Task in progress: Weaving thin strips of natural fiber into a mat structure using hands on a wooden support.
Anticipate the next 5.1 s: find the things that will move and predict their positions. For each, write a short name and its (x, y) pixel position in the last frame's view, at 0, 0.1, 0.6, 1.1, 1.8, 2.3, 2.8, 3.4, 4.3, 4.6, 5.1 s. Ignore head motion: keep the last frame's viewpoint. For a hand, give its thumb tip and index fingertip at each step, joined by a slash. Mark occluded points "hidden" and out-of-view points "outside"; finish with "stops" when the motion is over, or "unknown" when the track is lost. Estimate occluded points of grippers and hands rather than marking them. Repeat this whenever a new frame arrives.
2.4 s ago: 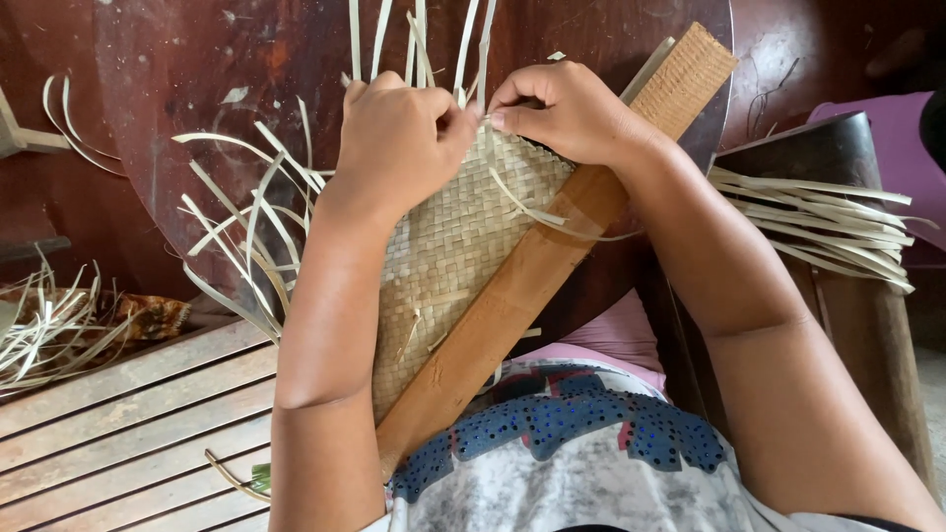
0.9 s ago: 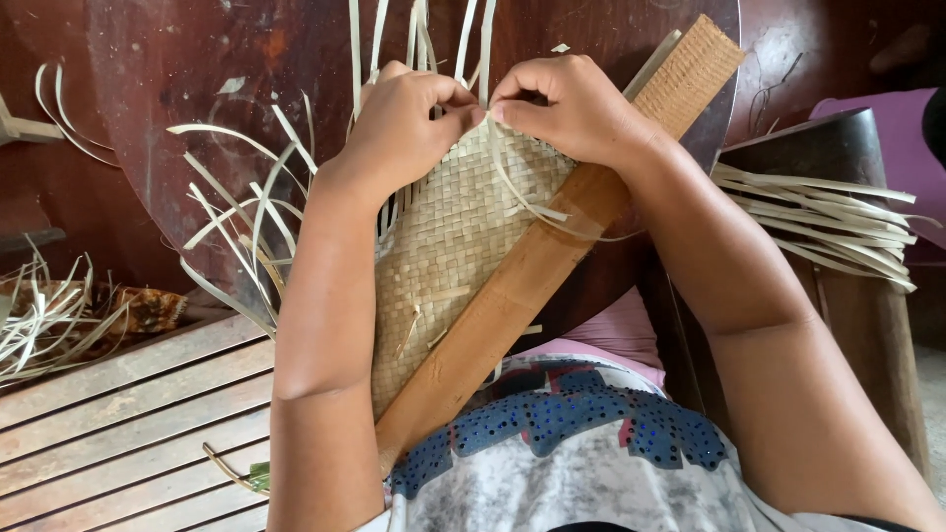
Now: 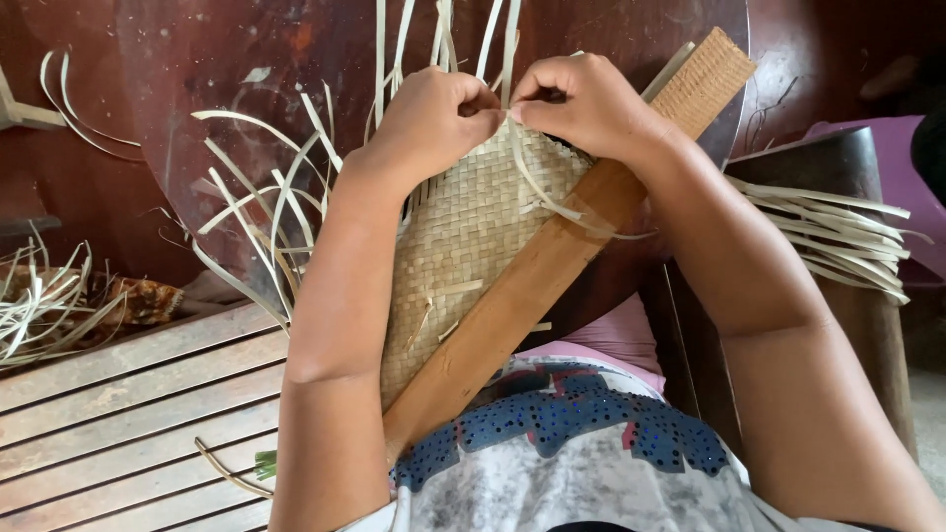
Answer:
long pale fiber strip: (511, 44) (514, 44) (528, 62) (413, 177) (409, 341) stops
long pale fiber strip: hidden hidden hidden hidden hidden (588, 97) (551, 65) (506, 27) (545, 26) stops
left hand: (505, 119)/(496, 135) (501, 119)/(498, 138) (496, 116)/(468, 141) (507, 113)/(496, 137) (499, 117)/(500, 135) (505, 125)/(491, 146) (503, 125)/(485, 148) (505, 120)/(500, 141) (508, 123)/(507, 131) (509, 125)/(505, 120) (492, 114)/(501, 113)
right hand: (515, 110)/(518, 119) (517, 113)/(516, 112) (512, 148)/(516, 150) (491, 216)/(475, 232) (529, 129)/(517, 142) (530, 36)/(508, 50) unknown

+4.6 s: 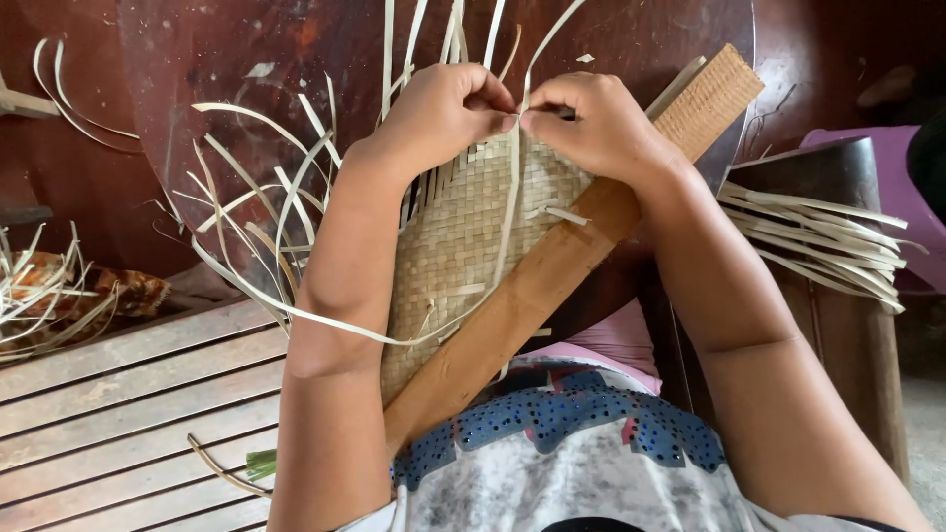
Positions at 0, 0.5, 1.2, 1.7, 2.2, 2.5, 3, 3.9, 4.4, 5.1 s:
long pale fiber strip: (411, 343) (411, 343) (417, 340) (434, 343) (434, 344) (434, 349) (433, 348) (449, 356) stops
left hand: (516, 126)/(512, 120) (500, 114)/(508, 114) (521, 125)/(518, 110) (516, 124)/(519, 113) (508, 125)/(519, 114) (477, 138)/(486, 108) (463, 142)/(491, 98) (513, 111)/(523, 114) (505, 118)/(510, 127) (514, 119)/(514, 119)
right hand: (527, 119)/(524, 125) (525, 115)/(526, 127) (522, 114)/(525, 126) (522, 113)/(530, 130) (522, 114)/(533, 131) (523, 114)/(530, 129) (522, 115)/(529, 129) (524, 115)/(527, 126) (523, 114)/(529, 116) (530, 99)/(533, 103)

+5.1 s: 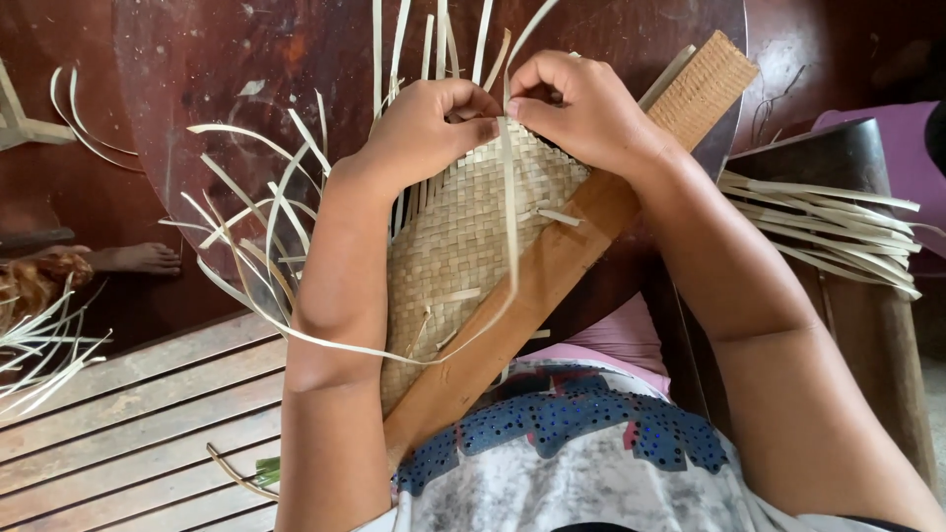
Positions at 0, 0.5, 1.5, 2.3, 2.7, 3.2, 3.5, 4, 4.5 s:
long pale fiber strip: (429, 364) (409, 374) (409, 374) (409, 374) (409, 374) (409, 374) (409, 374) (420, 350) (411, 327)
long pale fiber strip: (532, 25) (518, 30) (540, 32) (546, 38) (510, 35) (519, 38) (529, 46) stops
left hand: (498, 124)/(499, 124) (501, 128)/(499, 129) (499, 129)/(499, 125) (496, 128)/(504, 143) (503, 133)/(484, 101) (495, 129)/(494, 124) (496, 130)/(496, 142) (488, 124)/(491, 140) (499, 128)/(502, 137)
right hand: (513, 103)/(516, 107) (510, 114)/(509, 112) (508, 117)/(505, 122) (524, 124)/(506, 123) (520, 117)/(505, 116) (512, 115)/(505, 118) (509, 116)/(516, 113) (510, 162)/(506, 134) (532, 128)/(522, 117)

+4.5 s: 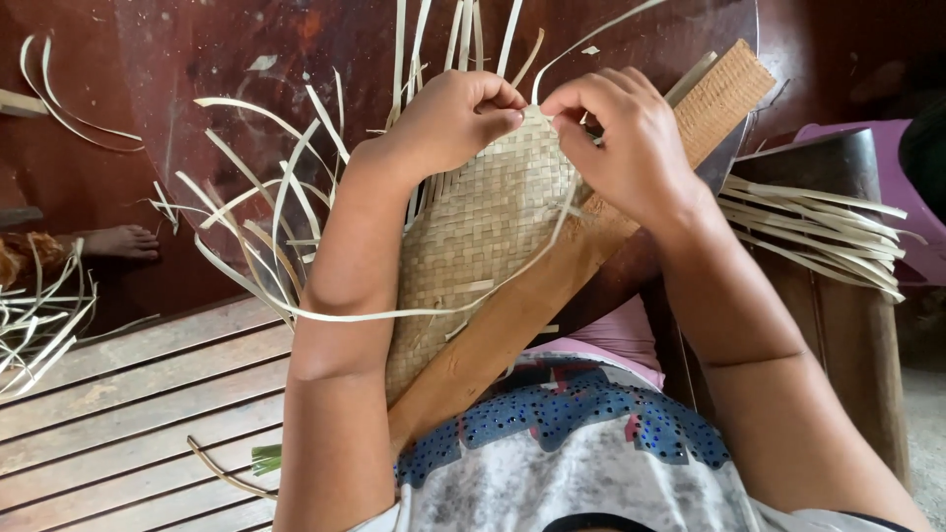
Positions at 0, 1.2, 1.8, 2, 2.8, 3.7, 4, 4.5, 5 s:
long pale fiber strip: (458, 309) (480, 285) (484, 283) (487, 272) (491, 241) (483, 290) (482, 287) (481, 285) (481, 294)
long pale fiber strip: (594, 33) (603, 27) (645, 4) (648, 24) (656, 27) (654, 25) (651, 33) (650, 23) (645, 26)
left hand: (524, 117)/(524, 127) (535, 119)/(529, 124) (542, 95)/(532, 113) (536, 95)/(528, 111) (534, 122)/(533, 99) (525, 110)/(517, 116) (521, 109)/(517, 118) stops
right hand: (557, 119)/(549, 107) (549, 98)/(541, 105) (547, 105)/(548, 91) (567, 97)/(552, 101) (557, 83)/(541, 73) (537, 105)/(549, 119) (537, 104)/(551, 117) (538, 97)/(555, 99) (538, 98)/(560, 112)

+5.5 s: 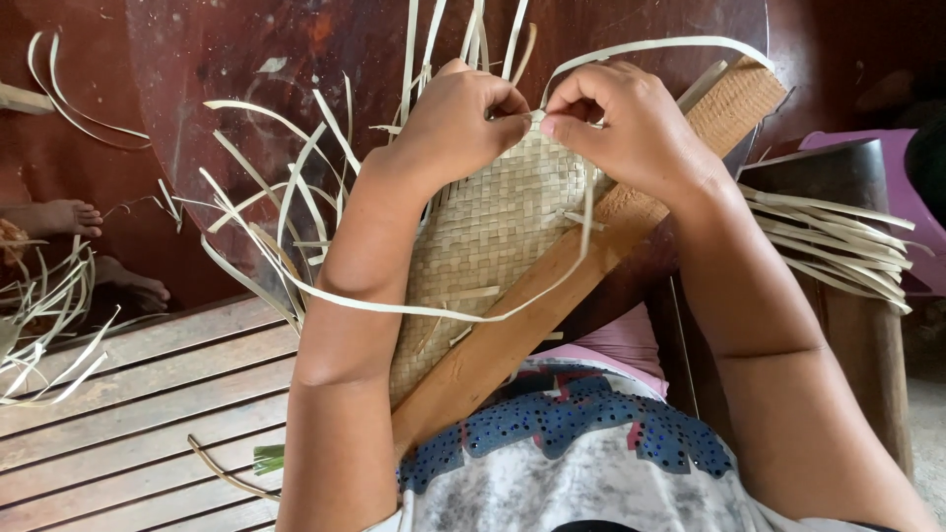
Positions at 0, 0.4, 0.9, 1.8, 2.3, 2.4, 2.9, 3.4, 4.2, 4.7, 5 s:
long pale fiber strip: (488, 318) (486, 303) (488, 310) (491, 326) (804, 191) (709, 169) stops
long pale fiber strip: (658, 41) (661, 46) (661, 46) (661, 46) (661, 46) (661, 46) (660, 53) (535, 29) (599, 33) (745, 30) (721, 279)
left hand: (532, 124)/(523, 136) (531, 119)/(520, 144) (533, 125)/(533, 132) (534, 122)/(526, 140) (536, 119)/(530, 136) (541, 123)/(535, 136) (548, 122)/(533, 142) (541, 124)/(517, 146) (545, 138)/(534, 137) (553, 120)/(544, 142) (542, 127)/(536, 141)
right hand: (550, 120)/(554, 121) (549, 123)/(555, 111) (556, 119)/(549, 102) (634, 294)/(598, 277) (867, 141)/(770, 202) (832, 236)/(779, 292) (553, 108)/(556, 107) (541, 15)/(576, 31) (562, 113)/(560, 98) (619, 93)/(630, 120) outside/(908, 258)

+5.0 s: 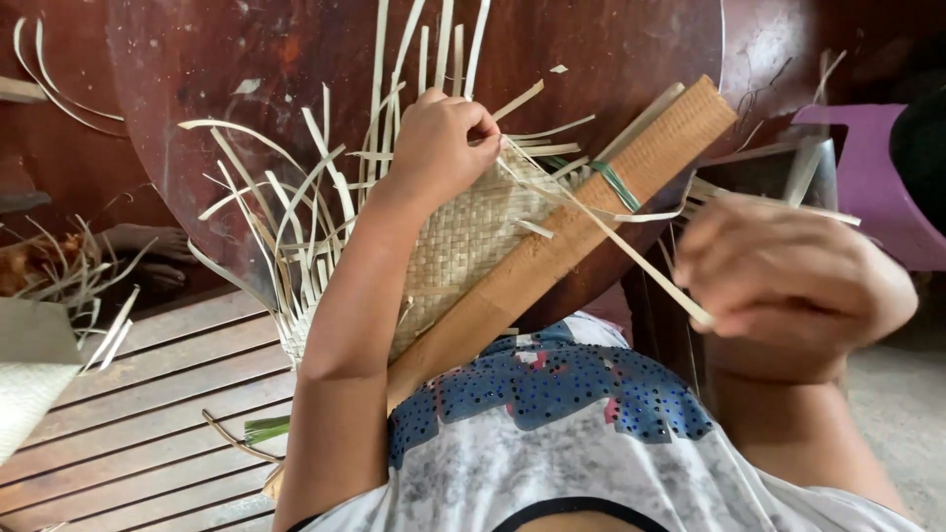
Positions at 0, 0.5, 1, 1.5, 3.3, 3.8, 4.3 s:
woven fiber mat: (451, 244) (429, 241) stops
long pale fiber strip: (658, 278) (605, 230) (522, 306) (455, 191) hidden hidden hidden
left hand: (496, 139)/(490, 153) (455, 140)/(482, 113) (546, 314)/(523, 313) (512, 283)/(517, 269) (561, 268)/(559, 255) (455, 264)/(489, 194) (445, 42)/(435, 20)
right hand: (816, 265)/(779, 278) (600, 232)/(590, 232) (550, 319)/(564, 319) (640, 254)/(648, 231) unknown

